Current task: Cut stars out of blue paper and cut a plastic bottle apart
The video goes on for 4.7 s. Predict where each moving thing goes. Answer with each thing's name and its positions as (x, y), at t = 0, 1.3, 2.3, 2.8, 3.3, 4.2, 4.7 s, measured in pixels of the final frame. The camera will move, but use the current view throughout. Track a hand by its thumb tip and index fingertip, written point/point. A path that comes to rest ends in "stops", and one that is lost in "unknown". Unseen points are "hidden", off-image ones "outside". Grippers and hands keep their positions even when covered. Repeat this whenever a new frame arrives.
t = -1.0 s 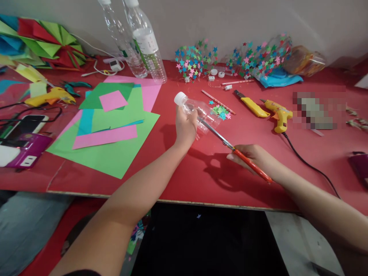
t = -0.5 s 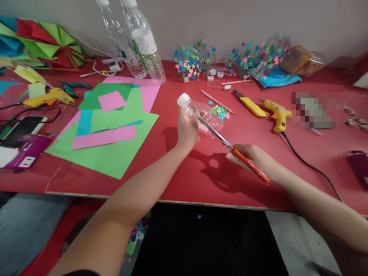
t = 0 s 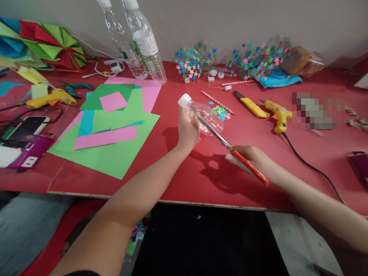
clear plastic bottle top with white cap: (201, 117) (204, 119) (205, 119) (208, 122) (224, 131) (221, 132) (220, 132)
red-handled scissors: (232, 150) (234, 150) (235, 150) (242, 133) (243, 132) (237, 137) (236, 138)
left hand: (199, 110)/(194, 106) (205, 115)/(200, 107) (206, 115)/(197, 105) (211, 115)/(204, 113) (217, 140)/(229, 121) (227, 128)/(221, 124) (226, 128)/(219, 115)
right hand: (223, 159)/(241, 164) (223, 158)/(239, 167) (223, 158)/(242, 165) (230, 142)/(244, 147) (239, 138)/(250, 142) (234, 143)/(245, 145) (234, 145)/(242, 145)

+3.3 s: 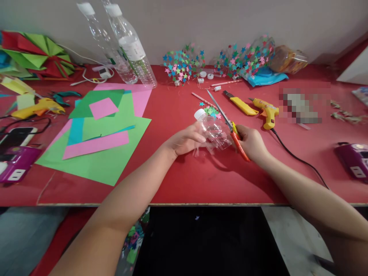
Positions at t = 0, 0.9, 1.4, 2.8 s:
clear plastic bottle top with white cap: (212, 130) (211, 132) (209, 132) (182, 117)
red-handled scissors: (233, 130) (227, 136) (226, 137) (227, 142)
left hand: (206, 140)/(218, 121) (216, 127)/(211, 124) (215, 127)/(208, 116) (183, 108)/(182, 111)
right hand: (230, 137)/(240, 140) (225, 142)/(235, 143) (225, 143)/(233, 143) (218, 154)/(230, 154)

